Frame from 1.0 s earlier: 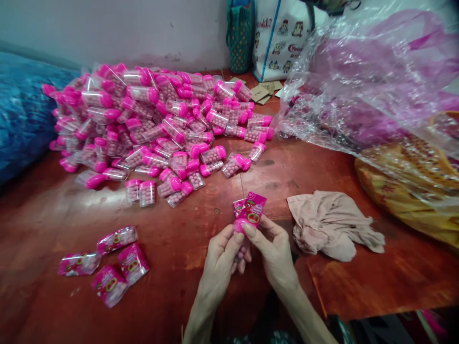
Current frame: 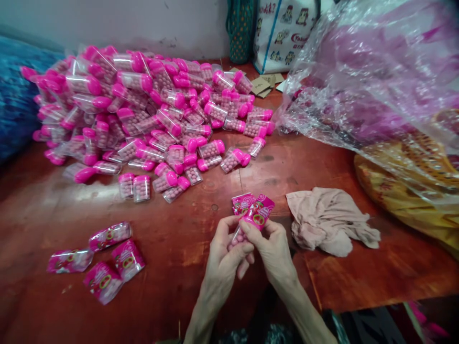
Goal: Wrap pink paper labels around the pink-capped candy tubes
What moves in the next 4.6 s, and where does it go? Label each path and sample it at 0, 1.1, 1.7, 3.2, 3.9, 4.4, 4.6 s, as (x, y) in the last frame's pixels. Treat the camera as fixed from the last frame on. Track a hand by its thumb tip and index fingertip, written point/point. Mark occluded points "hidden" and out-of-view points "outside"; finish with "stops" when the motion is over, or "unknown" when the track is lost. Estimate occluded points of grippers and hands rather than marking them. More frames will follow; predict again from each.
pink-capped candy tube: (241, 232) (241, 245) (244, 232) (238, 216) (236, 217) (237, 213) (240, 221)
pink printed label sleeve: (258, 212) (263, 223) (262, 213) (245, 194) (241, 195) (243, 194) (250, 195)
left hand: (251, 238)/(244, 224) (254, 244)/(245, 220) (257, 245)/(242, 218) (245, 221)/(235, 212) (239, 221)/(245, 232) (235, 217)/(243, 227) (235, 217)/(245, 234)
right hand: (244, 224)/(242, 230) (241, 228)/(238, 235) (267, 208)/(254, 207) (252, 219)/(247, 215) (248, 220)/(243, 215) (251, 220)/(244, 212) (249, 215)/(245, 205)

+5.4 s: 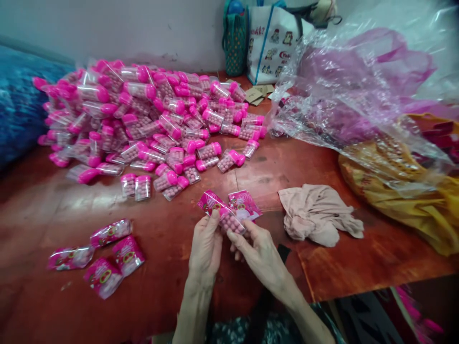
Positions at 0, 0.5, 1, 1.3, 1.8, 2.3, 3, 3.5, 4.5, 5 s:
pink-capped candy tube: (231, 223) (225, 228) (224, 235) (228, 235) (225, 235) (228, 229) (220, 228) (220, 226) (177, 241) hidden
pink printed label sleeve: (214, 205) (206, 212) (205, 217) (210, 217) (209, 217) (216, 217) (215, 220) (218, 224) (175, 240) hidden
left hand: (222, 211)/(228, 217) (215, 218)/(226, 216) (219, 226)/(227, 223) (223, 228)/(231, 225) (216, 226)/(226, 220) (217, 227)/(226, 234) (219, 224)/(225, 219) (224, 230)/(230, 227) (179, 251)/(181, 240) unknown
right hand: (231, 235)/(230, 232) (231, 240)/(228, 246) (225, 247)/(223, 254) (227, 246)/(220, 241) (224, 245)/(219, 247) (226, 239)/(223, 246) (217, 241)/(216, 242) (219, 244)/(217, 247) (212, 252)/(207, 265) (302, 228)/(304, 216)

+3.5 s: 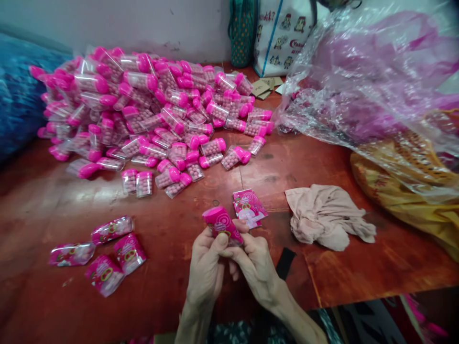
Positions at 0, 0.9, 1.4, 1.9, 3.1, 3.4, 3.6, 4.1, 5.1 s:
pink-capped candy tube: (224, 227) (179, 243) hidden hidden hidden hidden hidden hidden hidden
pink printed label sleeve: (222, 226) (177, 242) hidden hidden hidden hidden hidden hidden hidden
pink printed label sleeve: (247, 207) (247, 207) (247, 207) (247, 207) (245, 209) (245, 210) (246, 209) (247, 208) (237, 212)
left hand: (229, 233)/(234, 229) (181, 253)/(183, 241) unknown
right hand: (223, 246)/(220, 249) (216, 255)/(211, 268) (310, 231)/(312, 218) (311, 235)/(308, 226) (252, 210)/(254, 212) (251, 210)/(257, 213) (253, 208)/(255, 213) (261, 208)/(253, 202) (247, 221)/(242, 228)

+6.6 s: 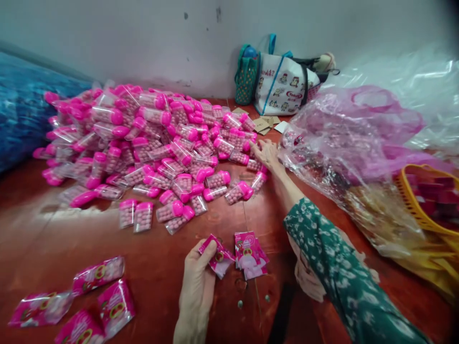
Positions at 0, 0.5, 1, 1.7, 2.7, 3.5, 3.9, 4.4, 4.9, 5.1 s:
pink printed label sleeve: (217, 255) (216, 253) (217, 257) (226, 269) (230, 265) (216, 260) (205, 261) (216, 266) (218, 267) (220, 265)
pink-capped candy tube: (258, 181) (266, 204) (265, 208) (265, 208) (265, 208) (265, 208) (264, 233) (261, 285) (252, 295) (249, 291)
pink-capped candy tube: (237, 193) (210, 224) stops
pink-capped candy tube: (252, 181) (236, 212) (239, 217) stops
left hand: (217, 242)/(215, 244) (218, 238)/(214, 233) (217, 242)/(216, 235) (226, 265)/(213, 255) (228, 265)/(227, 266) (207, 260)/(199, 255) (190, 263)/(189, 256) (205, 265)/(203, 255) (212, 264)/(206, 257) (212, 260)/(206, 251)
right hand: (252, 141)/(257, 145) (230, 171)/(235, 173) (255, 223)/(248, 218) (244, 265)/(238, 273) (246, 259)/(241, 272) (271, 226)/(266, 217) unknown

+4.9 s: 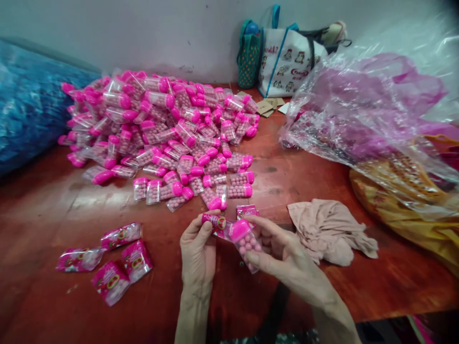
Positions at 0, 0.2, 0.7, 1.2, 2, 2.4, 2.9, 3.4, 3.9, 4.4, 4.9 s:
pink printed label sleeve: (218, 226) (221, 226) (216, 216) (212, 209) (209, 209) (214, 206) (217, 204) (219, 209) (227, 209) (220, 203) (241, 206)
pink-capped candy tube: (247, 246) (246, 245) (242, 234) (233, 235) (236, 232) (230, 236) (228, 235) (229, 237) (232, 237) (234, 230) (244, 232)
left hand: (212, 223)/(208, 218) (213, 221)/(208, 214) (206, 215)/(213, 210) (218, 216)/(222, 213) (222, 219)/(225, 218) (218, 221)/(228, 219) (217, 218)/(229, 220) (231, 223)/(235, 223) (237, 227)/(242, 226) (234, 225)/(238, 221) (248, 231)/(251, 227)
right hand: (249, 254)/(243, 220) (248, 251)/(242, 221) (243, 242)/(240, 218) (238, 250)/(236, 221) (241, 235)/(234, 226) (234, 240)/(228, 236) (231, 241)/(224, 234) (235, 252)/(225, 238) (234, 251)/(232, 227) (248, 231)/(240, 239) (256, 217)/(251, 219)

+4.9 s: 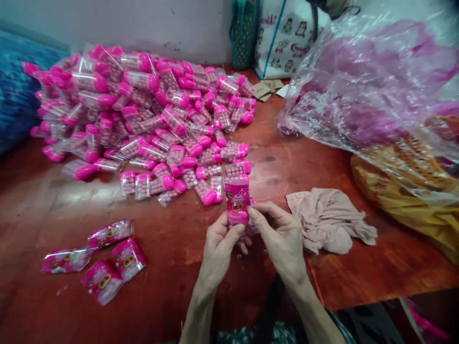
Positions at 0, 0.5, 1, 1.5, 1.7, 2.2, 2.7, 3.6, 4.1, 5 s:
pink printed label sleeve: (237, 199) (242, 200) (244, 197) (246, 195) (244, 195) (233, 194) (227, 202) (221, 205) (222, 207) (217, 216)
pink-capped candy tube: (241, 226) (243, 226) (241, 225) (241, 224) (239, 221) (237, 223) (252, 227) (240, 229) (240, 231) (229, 242)
left hand: (245, 225)/(248, 221) (244, 224)/(248, 223) (252, 228)/(251, 220) (250, 225)/(249, 212) (248, 223)/(243, 207) (241, 222)/(239, 204) (237, 212)/(241, 212) (234, 220)/(238, 217) (238, 222)/(239, 219) (238, 233)/(242, 237)
right hand: (253, 211)/(248, 213) (257, 208)/(253, 217) (244, 212)/(239, 221) (251, 209)/(241, 210) (248, 211)/(238, 210) (239, 216)/(233, 216) (250, 234)/(243, 221) (241, 248)/(234, 226) (239, 246)/(231, 224) (229, 258)/(229, 224)

